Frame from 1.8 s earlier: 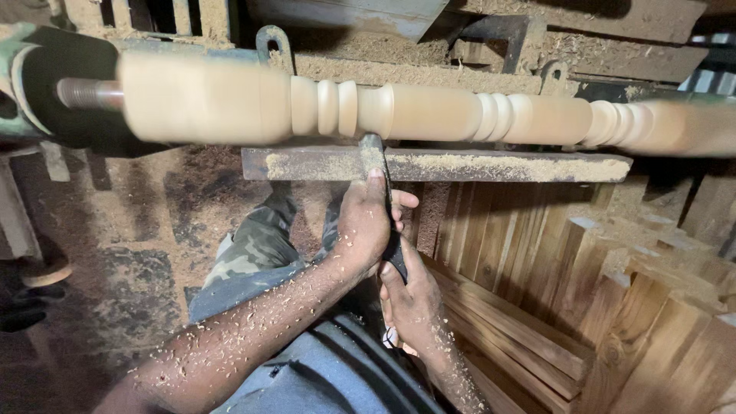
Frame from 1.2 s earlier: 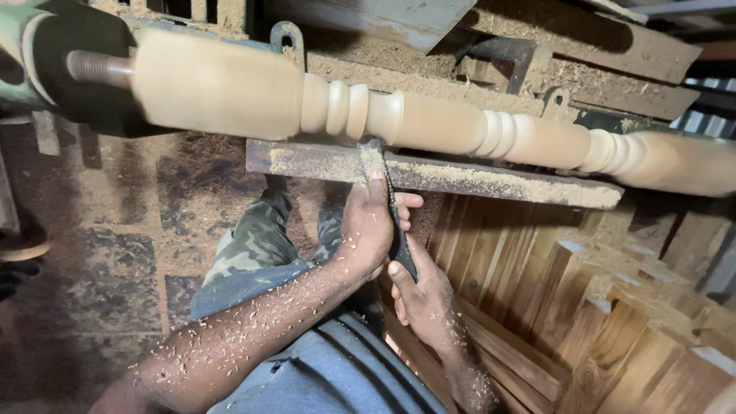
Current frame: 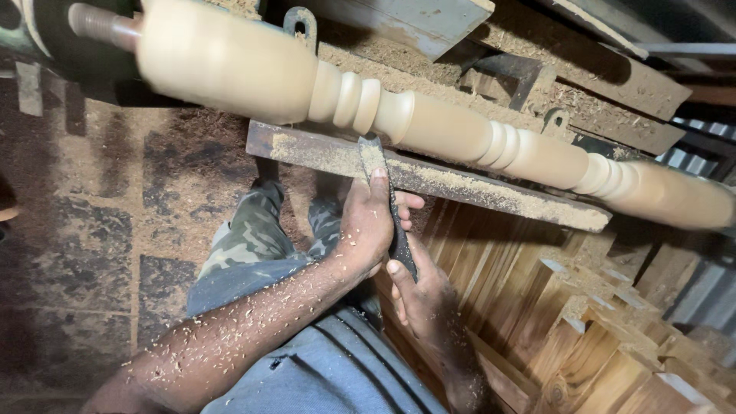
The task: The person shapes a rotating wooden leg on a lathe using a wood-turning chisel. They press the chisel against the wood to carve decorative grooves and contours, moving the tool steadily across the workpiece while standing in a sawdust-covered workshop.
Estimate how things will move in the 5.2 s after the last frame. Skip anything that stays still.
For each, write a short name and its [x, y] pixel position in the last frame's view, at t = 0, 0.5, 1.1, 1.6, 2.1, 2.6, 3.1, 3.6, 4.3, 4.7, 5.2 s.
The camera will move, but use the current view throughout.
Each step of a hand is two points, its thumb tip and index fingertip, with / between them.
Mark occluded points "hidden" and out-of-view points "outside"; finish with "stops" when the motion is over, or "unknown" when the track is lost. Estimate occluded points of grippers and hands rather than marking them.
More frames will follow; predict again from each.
narrow dark round-nosed chisel: [391, 210] [392, 211] [389, 214] [390, 217] [388, 218] [371, 226] [373, 250] [478, 292] [549, 260] [547, 257] [540, 252]
left hand: [378, 171]/[393, 183] [380, 172]/[396, 187] [379, 170]/[397, 190] [380, 173]/[396, 191] [379, 172]/[397, 195] [376, 179]/[393, 222] [391, 204]/[399, 217] [493, 261]/[499, 280] [568, 233]/[564, 255] [568, 235]/[565, 247] [567, 228]/[560, 249]
right hand: [390, 261]/[400, 229] [388, 261]/[401, 230] [384, 262]/[396, 230] [384, 265]/[399, 233] [377, 268]/[393, 235] [349, 281]/[373, 245] [340, 298]/[363, 269] [449, 334]/[470, 311] [521, 299]/[520, 281] [517, 292]/[509, 286] [506, 296]/[508, 279]

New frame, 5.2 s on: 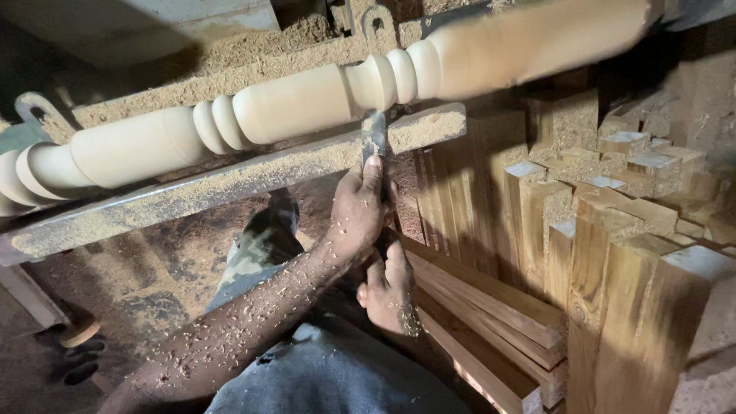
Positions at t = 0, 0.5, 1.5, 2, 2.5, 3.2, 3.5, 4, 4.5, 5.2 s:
narrow dark round-nosed chisel: [381, 193] [379, 189] [380, 183] [380, 184] [387, 183] [422, 169] [429, 164] [433, 165] [418, 171] [397, 181]
left hand: [374, 158]/[391, 182] [373, 154]/[389, 182] [373, 147]/[388, 185] [372, 148]/[387, 182] [376, 150]/[392, 175] [404, 136]/[417, 148] [409, 134]/[420, 145] [410, 134]/[424, 145] [399, 139]/[419, 156] [392, 163]/[406, 169]
right hand: [372, 256]/[382, 232] [373, 252]/[373, 229] [378, 253]/[381, 226] [377, 250]/[380, 224] [389, 239]/[386, 219] [441, 225]/[428, 207] [451, 214]/[443, 203] [457, 212]/[445, 201] [432, 223]/[425, 218] [399, 241]/[395, 240]

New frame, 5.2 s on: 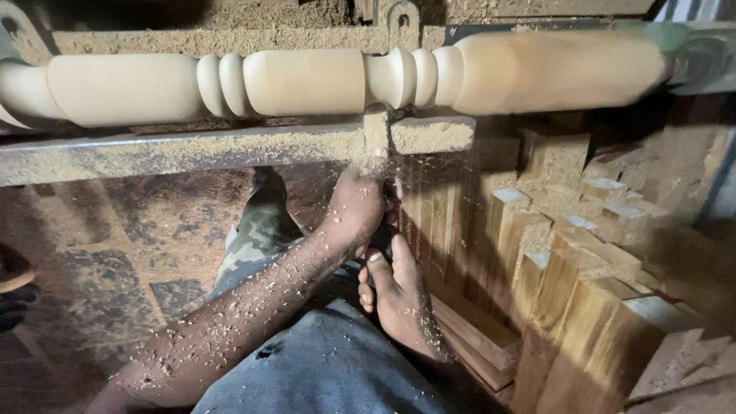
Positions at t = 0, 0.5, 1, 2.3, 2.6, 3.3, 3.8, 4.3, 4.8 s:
narrow dark round-nosed chisel: [379, 193] [360, 193] [373, 195] [415, 241] [339, 283] outside outside hidden hidden
left hand: [378, 174]/[392, 182] [373, 150]/[384, 180] [377, 153]/[389, 178] [364, 183]/[381, 186] [151, 240]/[200, 221] outside outside outside outside
right hand: [372, 256]/[368, 255] [335, 256]/[343, 232] [354, 257]/[352, 253] [430, 285]/[427, 241] [371, 324]/[369, 283] outside outside outside [18, 312]/[29, 289]

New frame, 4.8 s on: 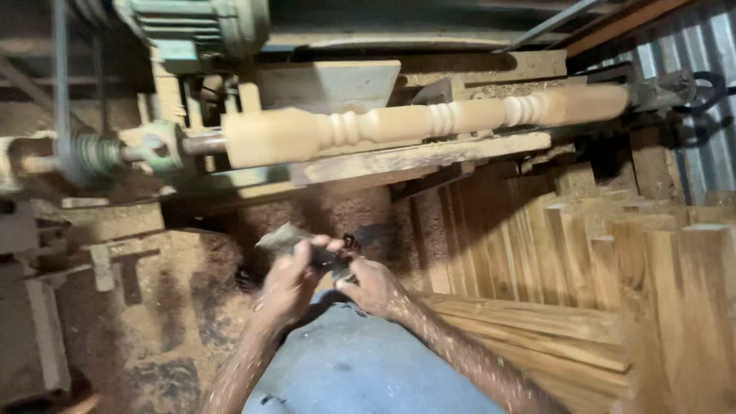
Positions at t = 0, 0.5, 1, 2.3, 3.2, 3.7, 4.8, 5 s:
wide flat chisel with pale handle: [313, 253] [450, 197] [442, 178] [434, 186] [433, 186] [441, 184] [450, 186] [441, 184]
left hand: [302, 244]/[321, 241] [425, 184]/[432, 194] [423, 174]/[432, 193] [417, 180]/[427, 191] [414, 186]/[424, 206] [422, 183]/[424, 191] stops
right hand: [340, 283]/[342, 267] [429, 224]/[417, 223] [419, 243]/[430, 226] [421, 256]/[404, 246] [420, 246]/[407, 238] [426, 248]/[415, 241] [428, 243]/[422, 241] [419, 242]/[417, 236]

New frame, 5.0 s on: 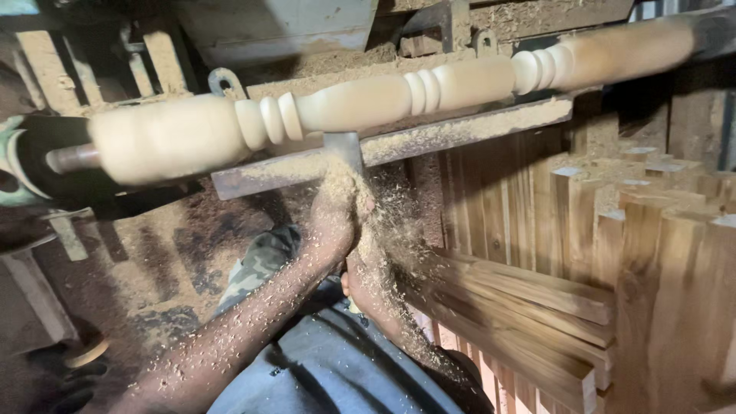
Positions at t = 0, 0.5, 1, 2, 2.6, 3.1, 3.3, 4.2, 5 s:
wide flat chisel with pale handle: [350, 207] [346, 206] [342, 205] [341, 206] [346, 206] [356, 202] [362, 201] [368, 200] [359, 200]
left hand: [351, 184]/[356, 182] [341, 180]/[354, 191] [339, 177]/[349, 194] [341, 181]/[354, 199] [346, 183]/[360, 195] [355, 179]/[367, 189] [364, 177]/[374, 189] [368, 175]/[377, 180] [360, 178]/[369, 178]
right hand: [350, 247]/[353, 233] [345, 245]/[350, 227] [340, 246]/[341, 237] [341, 246]/[337, 239] [347, 245]/[351, 220] [357, 244]/[357, 225] [365, 241]/[364, 224] [372, 239]/[365, 234] [365, 240]/[365, 216]

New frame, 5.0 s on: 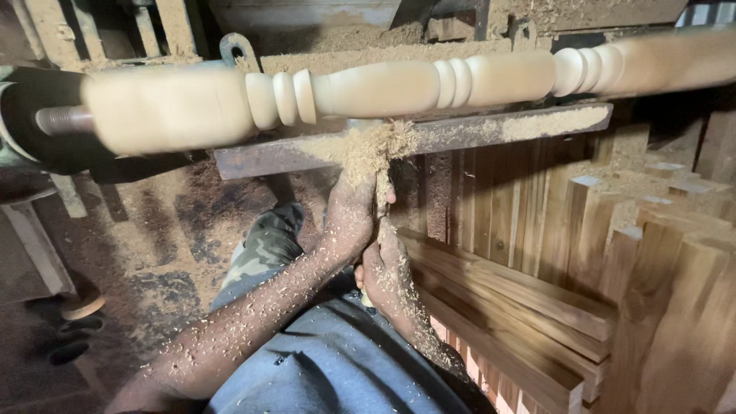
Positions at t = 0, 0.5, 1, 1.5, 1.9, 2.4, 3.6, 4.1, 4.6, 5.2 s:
wide flat chisel with pale handle: [367, 198] [356, 199] [363, 200] [377, 194] [392, 194] [393, 195] [464, 197] [424, 179] [446, 165] [449, 159]
left hand: [371, 175]/[380, 176] [358, 181]/[371, 197] [369, 180]/[375, 181] [384, 174]/[389, 169] [396, 172]/[404, 171] [396, 173]/[403, 171] [338, 253]/[342, 230] [413, 162]/[435, 171] [428, 145]/[451, 156] [431, 142]/[448, 158]
right hand: [369, 240]/[372, 213] [354, 234]/[350, 219] [360, 238]/[360, 218] [379, 229]/[373, 213] [395, 232]/[387, 210] [395, 238]/[392, 206] [435, 236]/[454, 222] [430, 227]/[436, 201] [458, 197]/[460, 173] [468, 188]/[468, 163]

